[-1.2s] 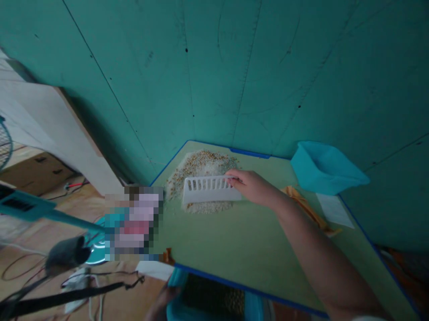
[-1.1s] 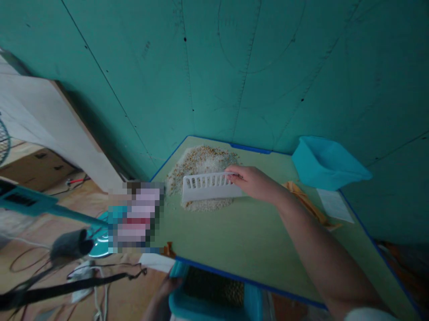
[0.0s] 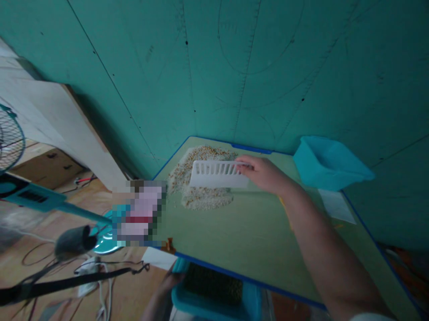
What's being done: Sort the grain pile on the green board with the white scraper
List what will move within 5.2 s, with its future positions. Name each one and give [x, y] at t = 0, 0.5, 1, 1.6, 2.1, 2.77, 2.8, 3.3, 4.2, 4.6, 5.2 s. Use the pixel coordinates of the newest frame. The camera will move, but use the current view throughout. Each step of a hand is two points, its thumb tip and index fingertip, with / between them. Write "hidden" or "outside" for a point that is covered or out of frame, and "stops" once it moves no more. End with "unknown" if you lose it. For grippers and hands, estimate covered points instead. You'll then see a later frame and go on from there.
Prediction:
white slotted scraper: [219, 174] [197, 190] [198, 194] [198, 205] [198, 210] [209, 218] [210, 218] [220, 207] [216, 220] [218, 223] [228, 189]
teal tub of green beans: [214, 289] [215, 291] [205, 284] [199, 287] [194, 282] [198, 285] [198, 285] [200, 285] [194, 293] [194, 294] [199, 296]
left hand: [181, 272]/[190, 255] [182, 273]/[188, 250] [170, 273]/[174, 259] [167, 270]/[174, 256] [161, 270]/[166, 255] [164, 271]/[168, 261] [164, 271]/[169, 260] [168, 268]/[173, 260] [162, 270]/[168, 259] [158, 271]/[166, 260] [168, 274]/[170, 273]
right hand: [237, 168]/[232, 170] [217, 182]/[209, 181] [217, 184]/[211, 185] [218, 191]/[212, 194] [216, 195]/[211, 198] [223, 201]/[223, 206] [223, 201]/[223, 206] [233, 190]/[233, 194] [226, 204]/[228, 207] [232, 207]/[233, 208] [243, 180]/[240, 181]

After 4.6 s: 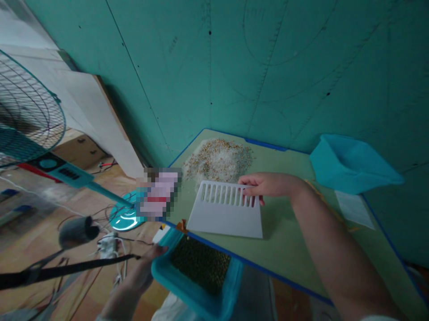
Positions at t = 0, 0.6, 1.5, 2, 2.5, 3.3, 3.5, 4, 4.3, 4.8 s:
white slotted scraper: [226, 210] [238, 179] [231, 193] [229, 200] [224, 211] [259, 221] [264, 210] [266, 216] [267, 229] [258, 236]
teal tub of green beans: [199, 270] [204, 272] [205, 271] [205, 271] [201, 269] [204, 264] stops
left hand: [169, 246]/[176, 237] [177, 248]/[179, 249] [177, 248]/[181, 246] [178, 247]/[182, 244] [175, 247]/[178, 243] [182, 240]/[186, 235] stops
right hand: [241, 196]/[242, 197] [254, 171]/[251, 172] [244, 181]/[243, 184] [240, 187]/[241, 189] [238, 197]/[240, 199] [287, 223]/[278, 216] [282, 205]/[276, 199] [290, 218]/[283, 211] [301, 251]/[289, 237] [297, 258]/[281, 249]

